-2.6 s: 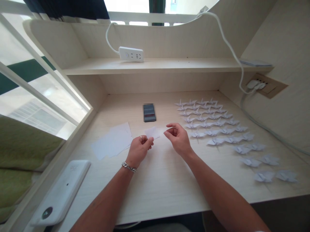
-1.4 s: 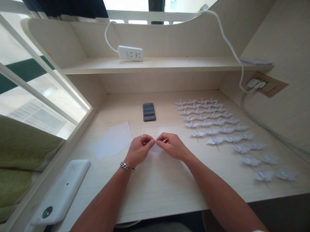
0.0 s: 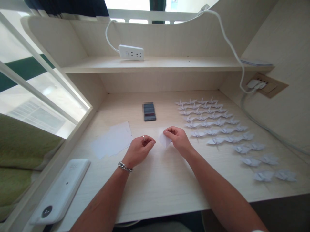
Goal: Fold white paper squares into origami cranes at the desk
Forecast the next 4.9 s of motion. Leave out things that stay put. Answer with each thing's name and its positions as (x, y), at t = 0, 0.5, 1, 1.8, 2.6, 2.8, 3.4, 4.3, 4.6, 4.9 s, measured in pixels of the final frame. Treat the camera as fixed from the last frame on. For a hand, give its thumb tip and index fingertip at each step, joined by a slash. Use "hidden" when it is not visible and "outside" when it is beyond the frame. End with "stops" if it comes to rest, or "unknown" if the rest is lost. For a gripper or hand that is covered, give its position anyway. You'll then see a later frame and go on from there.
small folded white origami paper: (164, 139) (157, 138) (156, 138) (155, 142) (156, 139) (156, 138) (155, 139) (157, 138) (160, 140) (156, 140)
left hand: (155, 141)/(156, 144) (155, 137)/(153, 138) (153, 137)/(153, 136) (155, 140)/(154, 138) (153, 137)/(151, 137) (153, 137)/(151, 137) (149, 140)/(148, 140) (152, 137)/(150, 132) (155, 140)/(154, 138) (154, 138)/(151, 138)
right hand: (164, 132)/(165, 134) (160, 133)/(161, 136) (160, 136)/(163, 136) (156, 140)/(158, 141) (155, 140)/(157, 140) (156, 139)/(156, 139) (161, 140)/(156, 143) (158, 137)/(159, 134) (158, 140)/(155, 134) (162, 130)/(158, 136)

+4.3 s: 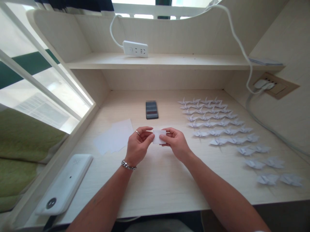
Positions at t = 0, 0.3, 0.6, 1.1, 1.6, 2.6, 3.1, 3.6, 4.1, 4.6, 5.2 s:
small folded white origami paper: (159, 137) (162, 139) (158, 138) (158, 138) (155, 137) (159, 140) (158, 140) (157, 143) (161, 141) (160, 143) (157, 139)
left hand: (154, 135)/(152, 129) (157, 138)/(157, 136) (156, 136)/(153, 136) (157, 137)/(155, 135) (156, 137)/(155, 135) (154, 134)/(155, 134) (156, 137)/(154, 137) (157, 141)/(155, 139) (158, 138)/(155, 137) (158, 139)/(154, 140) (156, 137)/(154, 134)
right hand: (160, 136)/(161, 132) (160, 138)/(157, 133) (164, 128)/(160, 134) (160, 136)/(159, 135) (161, 141)/(155, 141) (159, 136)/(159, 134) (158, 138)/(158, 139) (158, 140)/(158, 139) (157, 144)/(153, 139) (156, 142)/(153, 141) (160, 135)/(159, 129)

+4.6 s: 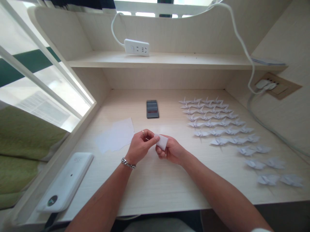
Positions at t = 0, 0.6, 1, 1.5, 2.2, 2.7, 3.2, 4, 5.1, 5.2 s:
left hand: (159, 138)/(154, 140) (157, 136)/(155, 133) (156, 139)/(154, 137) (154, 141)/(155, 140) (155, 143)/(156, 142) (153, 136)/(155, 135) (157, 139)/(154, 135) stops
right hand: (157, 141)/(153, 141) (161, 135)/(160, 128) (158, 139)/(157, 139) (157, 141)/(157, 139) (158, 142)/(156, 141) (158, 141)/(157, 139) (157, 141)/(156, 139) (158, 141)/(155, 139) (157, 139)/(158, 138) (158, 139)/(158, 138)

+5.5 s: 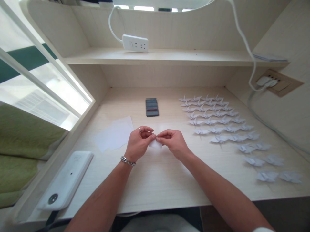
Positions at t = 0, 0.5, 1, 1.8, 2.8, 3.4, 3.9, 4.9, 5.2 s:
small folded white origami paper: (156, 142) (156, 141) (156, 142) (155, 140) (154, 138) (157, 143) (144, 134) (168, 136) (162, 140)
left hand: (157, 135)/(153, 132) (157, 136)/(154, 132) (157, 135)/(155, 130) (156, 133)/(149, 130) (154, 131)/(149, 128) (159, 136)/(154, 131) (144, 126)/(138, 123) (154, 140)/(156, 142) (159, 137)/(159, 139)
right hand: (156, 139)/(158, 137) (156, 138)/(158, 136) (157, 138)/(157, 142) (157, 137)/(159, 144) (159, 137)/(160, 141) (158, 137)/(158, 140) (161, 138)/(160, 140) (168, 130)/(168, 133) (163, 133)/(161, 135)

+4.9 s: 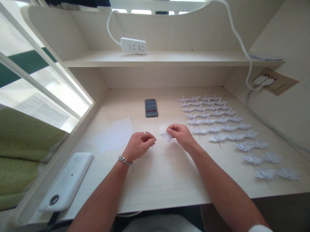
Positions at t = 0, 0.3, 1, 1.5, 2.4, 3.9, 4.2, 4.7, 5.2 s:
small folded white origami paper: (167, 136) (162, 140) (154, 143) (155, 139) stops
left hand: (153, 140)/(155, 142) (158, 137)/(158, 139) (156, 132)/(156, 135) (159, 138)/(157, 138) stops
right hand: (167, 130)/(167, 133) (162, 134)/(161, 136) (156, 143)/(158, 147) (158, 136)/(157, 135) (158, 138)/(158, 137) (158, 138)/(158, 136) (159, 138)/(158, 136) (159, 138)/(158, 136) (160, 137)/(159, 134)

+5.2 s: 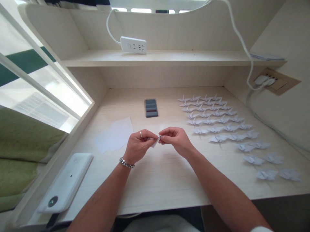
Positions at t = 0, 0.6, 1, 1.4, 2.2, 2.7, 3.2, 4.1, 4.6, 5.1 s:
left hand: (157, 138)/(158, 139) (157, 139)/(157, 139) (160, 141)/(159, 142) (159, 141)/(159, 141) (158, 137)/(155, 133) (159, 141)/(156, 132) (156, 136)/(152, 130) (157, 135)/(155, 136) stops
right hand: (160, 138)/(160, 135) (161, 137)/(161, 135) (158, 137)/(157, 140) (158, 138)/(157, 139) (156, 139)/(156, 138) (158, 134)/(159, 135) (158, 134)/(158, 137) (158, 135)/(160, 139) (156, 137)/(157, 142) (156, 136)/(158, 142)

